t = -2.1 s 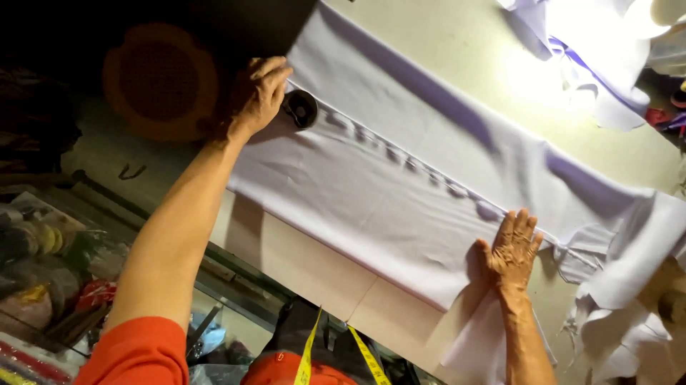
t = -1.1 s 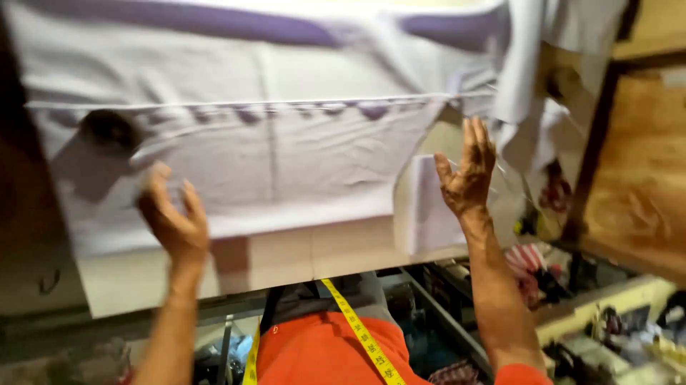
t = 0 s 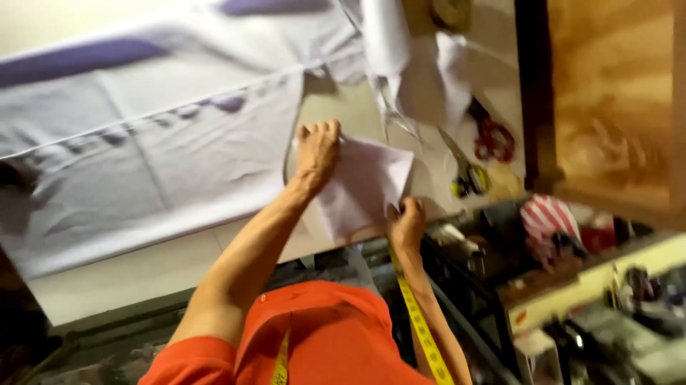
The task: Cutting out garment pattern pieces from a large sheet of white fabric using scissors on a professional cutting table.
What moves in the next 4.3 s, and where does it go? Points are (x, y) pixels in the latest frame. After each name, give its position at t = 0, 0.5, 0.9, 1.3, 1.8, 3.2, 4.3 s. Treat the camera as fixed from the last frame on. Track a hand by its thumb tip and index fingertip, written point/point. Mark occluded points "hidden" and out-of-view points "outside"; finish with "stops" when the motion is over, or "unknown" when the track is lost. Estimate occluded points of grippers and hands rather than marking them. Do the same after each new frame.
small pinned white fabric pattern piece: (362, 184) (313, 175) (231, 176) (242, 173) (238, 176) (228, 175) (225, 177)
left hand: (331, 140)/(333, 129) (265, 183)/(257, 161) (189, 201)/(182, 195) (193, 199)/(192, 205) (183, 199)/(184, 202) (179, 138)/(176, 141) (181, 138)/(176, 141)
right hand: (390, 206)/(401, 207) (356, 177)/(365, 164) (273, 143)/(281, 129) (293, 209)/(294, 208) (294, 219)/(294, 216) (281, 205)/(282, 209) (281, 201)/(283, 203)

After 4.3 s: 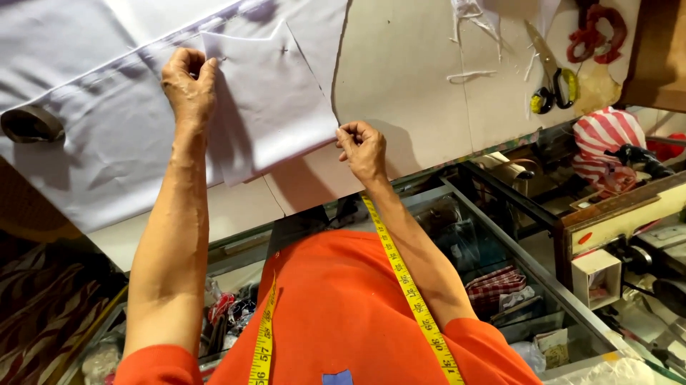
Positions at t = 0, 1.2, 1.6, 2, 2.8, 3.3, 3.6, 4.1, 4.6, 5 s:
large white fabric sheet: (146, 62) (146, 62) (151, 50) (153, 49) (158, 47) (131, 56) stops
dark metal ring weight: (32, 125) (32, 125) (32, 125) (32, 125) (32, 125) (32, 125) (32, 125) (32, 125) (38, 120) outside
left hand: (211, 60)/(206, 64) (214, 56)/(210, 60) (155, 63)/(132, 39) (156, 66)/(142, 58) (152, 60)/(144, 52) (122, 94)/(80, 71) (201, 188)/(188, 170) (190, 193)/(161, 175) (73, 131)/(5, 111) (27, 110)/outside
right hand: (338, 131)/(339, 133) (338, 133)/(342, 129) (338, 78)/(343, 75) outside outside (268, 47)/outside (252, 193)/(238, 151) (243, 202)/(221, 166) (236, 90)/(234, 36) (237, 88)/(234, 34)

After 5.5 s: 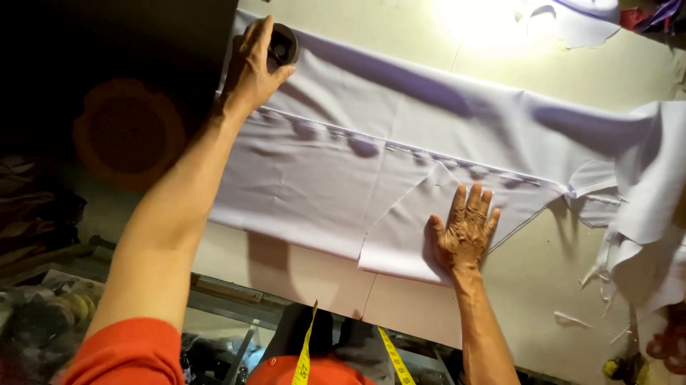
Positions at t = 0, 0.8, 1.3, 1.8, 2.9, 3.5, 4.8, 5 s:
left hand: (292, 68)/(269, 16) (229, 118)/(237, 112) (224, 110)/(226, 115) (238, 107)/(238, 97) (298, 98)/(291, 73) (306, 118)/(302, 98) (367, 252)/(354, 252) (363, 250)/(354, 253)
right hand: (433, 218)/(463, 187) (513, 192)/(526, 176) (535, 194)/(541, 194) (522, 182)/(543, 174) (493, 211)/(530, 185) (522, 298)/(535, 292) (467, 286)/(463, 289) (476, 280)/(467, 287)

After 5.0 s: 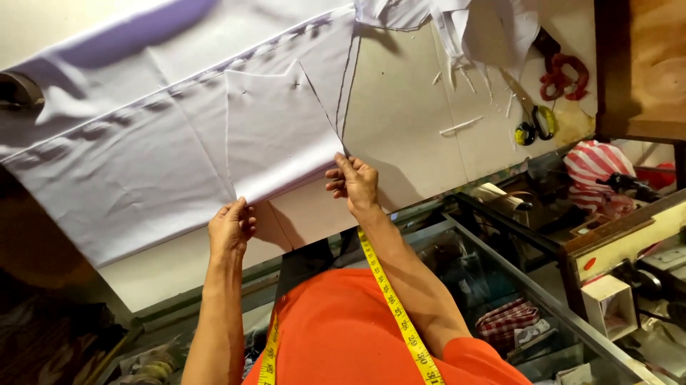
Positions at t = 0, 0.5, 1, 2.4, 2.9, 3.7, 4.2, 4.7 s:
left hand: (242, 198)/(241, 205) (240, 201)/(232, 202) (237, 200)/(237, 201) (233, 205)/(240, 206) (224, 152)/(216, 146) (245, 106)/(239, 98) (226, 109)/(206, 100) (282, 214)/(256, 188)
right hand: (338, 155)/(340, 164) (334, 156)/(340, 164) (338, 156)/(340, 160) (302, 199)/(304, 163) (289, 220)/(279, 184) (288, 220)/(276, 190) (286, 220)/(273, 192) (285, 222)/(270, 194)

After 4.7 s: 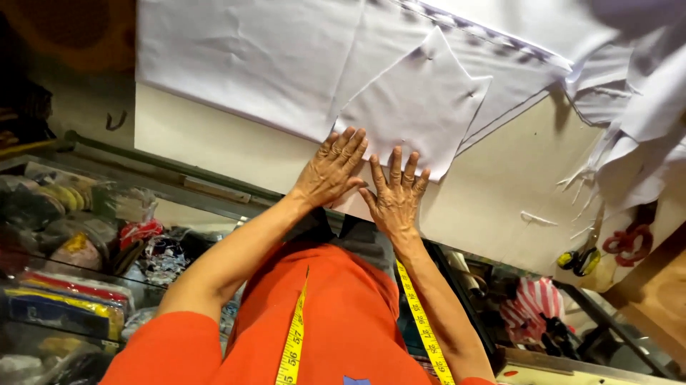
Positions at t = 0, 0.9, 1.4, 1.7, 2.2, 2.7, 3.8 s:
small pinned white fabric pattern piece: (416, 109) (406, 120) (404, 118) (404, 115) (400, 118) (389, 112) (409, 105)
left hand: (367, 181)/(369, 141) (367, 188)/(362, 150) (362, 187)/(359, 152) (361, 186)/(359, 153) (361, 185)/(359, 152) (359, 185)/(357, 153) (334, 141)/(332, 148)
right hand: (358, 187)/(371, 155) (425, 52)/(439, 37) (431, 47)/(440, 47) (435, 49)/(449, 35) (439, 49)/(453, 36) (422, 75)/(457, 37) (383, 192)/(406, 157)

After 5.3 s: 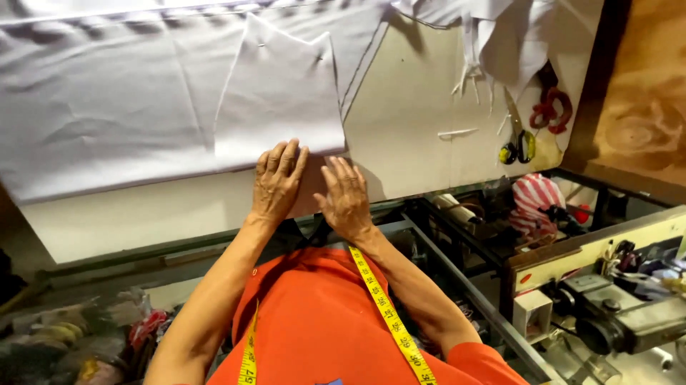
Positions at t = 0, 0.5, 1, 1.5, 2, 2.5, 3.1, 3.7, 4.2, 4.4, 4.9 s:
left hand: (296, 165)/(307, 149) (304, 156)/(311, 154) (309, 157)/(312, 156) (309, 156)/(312, 156) (309, 157)/(313, 155) (307, 160)/(312, 156) (306, 156)/(309, 159) (306, 159)/(308, 160) (297, 165)/(278, 133) (290, 168)/(268, 137) (263, 189)/(247, 164)
right hand: (314, 195)/(323, 166) (353, 176)/(353, 166) (348, 172)/(346, 160) (348, 172)/(345, 160) (347, 173)/(345, 150) (339, 172)/(338, 150) (347, 172)/(345, 164) (347, 172)/(345, 161) (314, 186)/(321, 144) (315, 186)/(320, 146) (474, 152)/(493, 139)

